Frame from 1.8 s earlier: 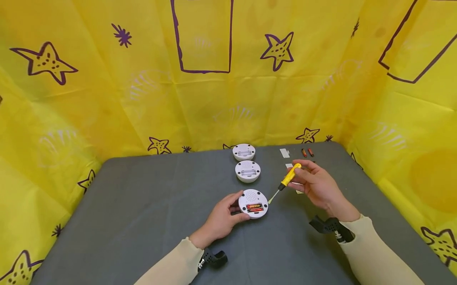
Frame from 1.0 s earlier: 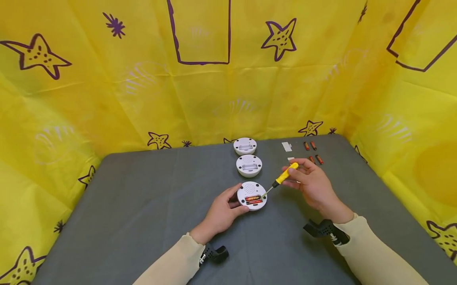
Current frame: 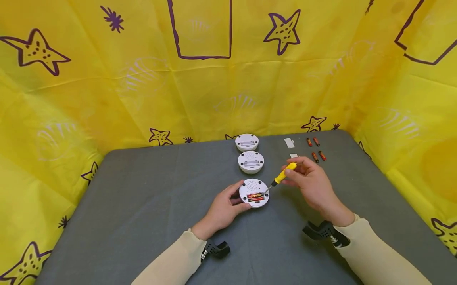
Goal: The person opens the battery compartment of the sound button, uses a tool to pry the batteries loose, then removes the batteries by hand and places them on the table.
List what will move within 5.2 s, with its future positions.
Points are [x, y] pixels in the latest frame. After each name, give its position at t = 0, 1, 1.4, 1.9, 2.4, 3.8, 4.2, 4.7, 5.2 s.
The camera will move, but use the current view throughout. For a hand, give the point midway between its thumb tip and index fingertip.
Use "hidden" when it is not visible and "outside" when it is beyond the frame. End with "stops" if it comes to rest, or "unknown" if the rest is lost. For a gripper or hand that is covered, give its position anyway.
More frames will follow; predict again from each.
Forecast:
yellow-handled screwdriver: [281, 177] [278, 180] [280, 179] [279, 182] [269, 182] [284, 184] [283, 184] [284, 183] [287, 181]
right hand: [284, 167] [279, 173] [283, 171] [280, 177] [264, 184] [295, 176] [294, 177] [295, 175] [299, 173]

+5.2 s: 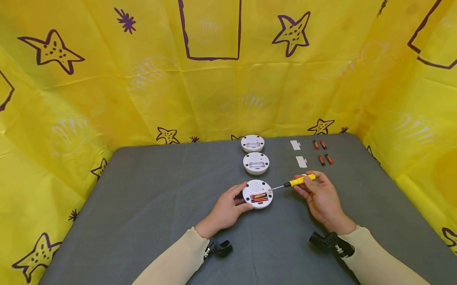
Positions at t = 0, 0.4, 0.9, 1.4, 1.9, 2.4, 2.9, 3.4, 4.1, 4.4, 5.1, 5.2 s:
yellow-handled screwdriver: [292, 183] [293, 182] [288, 186] [288, 186] [289, 187] [284, 189] [291, 186] stops
right hand: [305, 176] [305, 174] [295, 179] [294, 180] [296, 179] [294, 183] [299, 178] [296, 181] [299, 180] [299, 181] [301, 179] [303, 178]

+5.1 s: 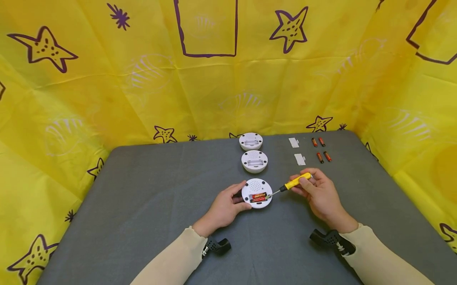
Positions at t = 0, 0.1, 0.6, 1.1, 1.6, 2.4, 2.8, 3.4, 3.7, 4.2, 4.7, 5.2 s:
yellow-handled screwdriver: [290, 184] [291, 184] [297, 178] [366, 158] [376, 172] [373, 179] stops
right hand: [299, 177] [301, 176] [311, 175] [361, 159] [375, 174] [373, 178] unknown

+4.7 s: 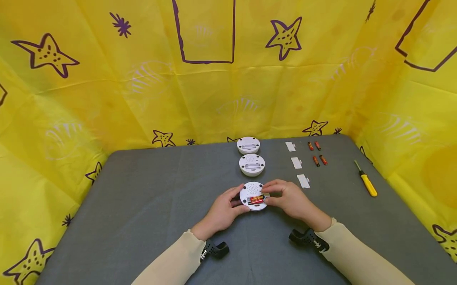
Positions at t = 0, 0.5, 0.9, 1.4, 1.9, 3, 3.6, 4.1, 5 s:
red and black battery: [257, 198] [258, 199] [269, 184] [300, 169] [327, 166] [323, 175] stops
right hand: [260, 199] [260, 199] [271, 184] [301, 163] [325, 162] [320, 173] [320, 172] [322, 170] [268, 183]

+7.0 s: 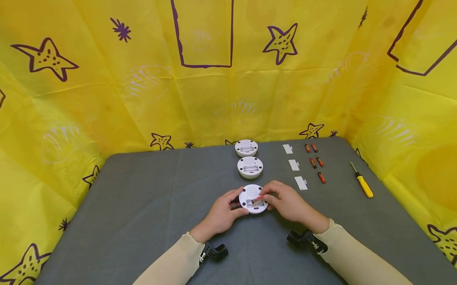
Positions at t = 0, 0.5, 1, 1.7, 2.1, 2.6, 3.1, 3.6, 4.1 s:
red and black battery: [258, 199] [276, 179] [302, 169] [332, 172] [331, 176] stops
right hand: [260, 199] [275, 175] [299, 165] [329, 169] [327, 173] [326, 174] [312, 165] [258, 198] unknown

